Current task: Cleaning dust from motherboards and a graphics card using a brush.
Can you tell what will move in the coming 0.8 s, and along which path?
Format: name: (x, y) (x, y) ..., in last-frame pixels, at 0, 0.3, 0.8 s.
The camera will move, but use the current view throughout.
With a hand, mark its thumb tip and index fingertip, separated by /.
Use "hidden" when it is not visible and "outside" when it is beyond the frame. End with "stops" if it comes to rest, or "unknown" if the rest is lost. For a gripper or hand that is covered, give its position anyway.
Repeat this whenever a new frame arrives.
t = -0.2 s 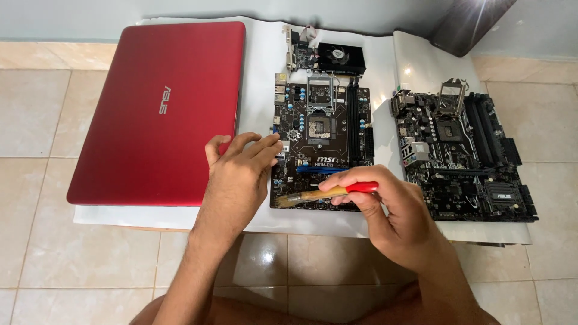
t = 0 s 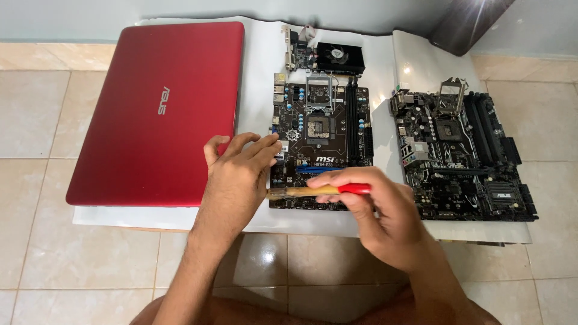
small brush with red-tipped wooden handle: (319, 190) (318, 193) (336, 193)
right hand: (339, 194)/(333, 179) (341, 194)/(333, 185) (359, 192)/(351, 185)

